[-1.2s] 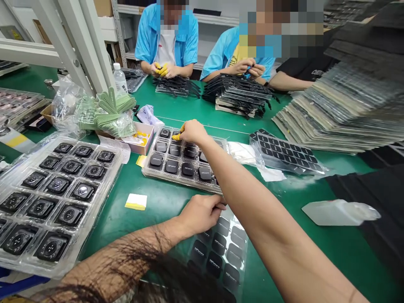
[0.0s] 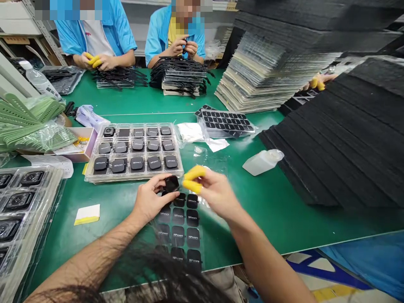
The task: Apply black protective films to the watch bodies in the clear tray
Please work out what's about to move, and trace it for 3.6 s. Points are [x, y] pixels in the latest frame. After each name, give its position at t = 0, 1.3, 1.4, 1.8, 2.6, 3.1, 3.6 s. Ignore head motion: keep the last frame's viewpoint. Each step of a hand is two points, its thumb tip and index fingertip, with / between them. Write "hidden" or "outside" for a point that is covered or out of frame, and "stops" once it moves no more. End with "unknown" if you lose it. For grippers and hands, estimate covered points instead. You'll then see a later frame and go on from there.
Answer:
black watch body: [171, 183] [167, 184] [171, 185] [167, 181] [177, 194] [176, 194] [173, 193]
white cleaning wipe: hidden [172, 180] [185, 176] [210, 156] stops
left hand: [179, 193]/[172, 177] [178, 195]/[173, 180] [178, 194]/[172, 179] [177, 190]/[167, 174] [179, 206]/[182, 195] [177, 202]/[180, 189] [180, 202]/[174, 182]
right hand: [187, 180]/[186, 180] [176, 176]/[177, 178] [179, 173]/[181, 175] [190, 174]/[185, 167] [177, 189]/[178, 180] [184, 181]/[184, 173] [183, 181]/[179, 179]

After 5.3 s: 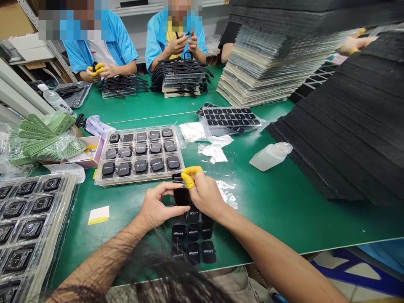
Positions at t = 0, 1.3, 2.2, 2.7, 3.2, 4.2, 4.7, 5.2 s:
black watch body: [182, 196] [177, 190] [175, 187] [175, 186] [175, 187] [175, 186] [179, 192] [154, 158]
black protective film: [179, 177] [176, 189] [179, 187] [180, 184] [175, 185] [175, 185] [178, 193] [148, 159]
left hand: [189, 209]/[183, 188] [181, 199]/[177, 181] [179, 196]/[175, 179] [180, 196]/[175, 179] [179, 195]/[175, 180] [180, 194]/[174, 179] [183, 203]/[180, 185] [178, 198]/[185, 182]
right hand: [184, 180]/[186, 180] [174, 186]/[182, 183] [178, 186]/[182, 180] [179, 182]/[184, 181] [174, 184]/[180, 182] [176, 181]/[183, 177] [172, 185]/[182, 188] [150, 154]/[155, 151]

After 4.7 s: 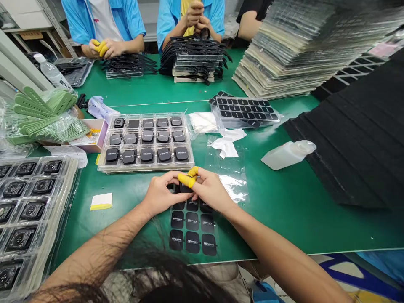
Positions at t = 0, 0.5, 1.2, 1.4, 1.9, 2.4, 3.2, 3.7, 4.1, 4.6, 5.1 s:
black watch body: [185, 184] [161, 146] [132, 125] stops
black watch body: [119, 122] [119, 122] [119, 123] [129, 124] [178, 184] [179, 180] [178, 179] [180, 179] [181, 182] [181, 181] [179, 179]
black protective film: [185, 185] [160, 146] [143, 133] [141, 131] [132, 124] stops
white cleaning wipe: [225, 147] [225, 147] [225, 147] [225, 147] [225, 147] [225, 147] [182, 179] [191, 172] [189, 175] [202, 165] [197, 159]
left hand: [189, 195]/[186, 177] [183, 190]/[191, 174] [181, 190]/[186, 182] [182, 188]/[185, 174] [189, 193]/[186, 174] [186, 189]/[183, 171] [184, 189]/[183, 170] [186, 189]/[184, 172] [187, 189]/[185, 172] [187, 188]/[182, 172] [183, 182]/[182, 169]
right hand: [178, 176]/[188, 181] [157, 143]/[161, 140] [114, 130]/[119, 122] [122, 137]/[132, 131] [180, 178]/[178, 178] [218, 165]/[222, 162] [182, 176]/[179, 179] [190, 172]/[188, 174] [189, 172]/[187, 173] [205, 163]/[203, 163] [202, 176]/[203, 168]

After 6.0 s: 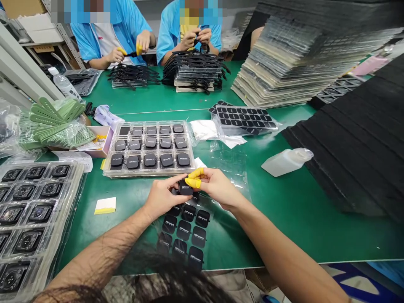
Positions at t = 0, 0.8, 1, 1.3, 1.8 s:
right hand: [181, 183]/[186, 180] [181, 184]/[186, 181] [183, 182]/[189, 175] [180, 181]/[188, 187] [179, 187]/[187, 190]

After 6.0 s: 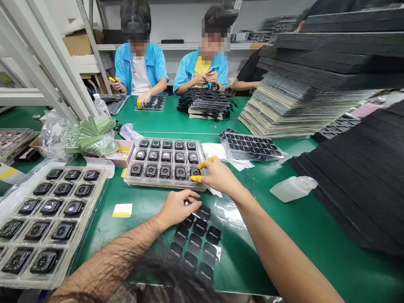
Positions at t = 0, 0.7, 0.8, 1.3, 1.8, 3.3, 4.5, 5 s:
black watch body: [195, 173] [198, 199] [200, 200] [199, 204] [195, 206] [199, 201] stops
white cleaning wipe: [215, 191] [215, 191] [215, 191] [215, 191] [215, 191] [204, 193] [219, 185] [219, 185]
left hand: [200, 204]/[200, 201] [203, 212]/[199, 192] [201, 211]/[199, 191] [203, 214]/[201, 194] [205, 216]/[204, 198] [203, 210]/[199, 195] [203, 204]/[195, 190] [202, 208]/[199, 191]
right hand: [194, 177]/[197, 170] [200, 200]/[200, 194] [201, 200]/[201, 192] [204, 202]/[200, 200] unknown

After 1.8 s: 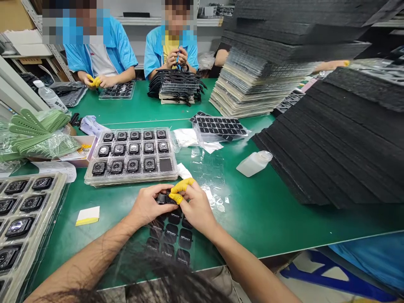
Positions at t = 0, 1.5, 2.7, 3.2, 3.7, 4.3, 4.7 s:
black watch body: [165, 198] [169, 192] [165, 190] [168, 190] stops
white cleaning wipe: [184, 172] [170, 184] [176, 176] stops
left hand: [175, 206]/[175, 187] [173, 200]/[170, 186] [172, 195]/[163, 182] [173, 199]/[170, 182] [173, 201]/[172, 185] [175, 200]/[172, 184] [176, 203]/[175, 187]

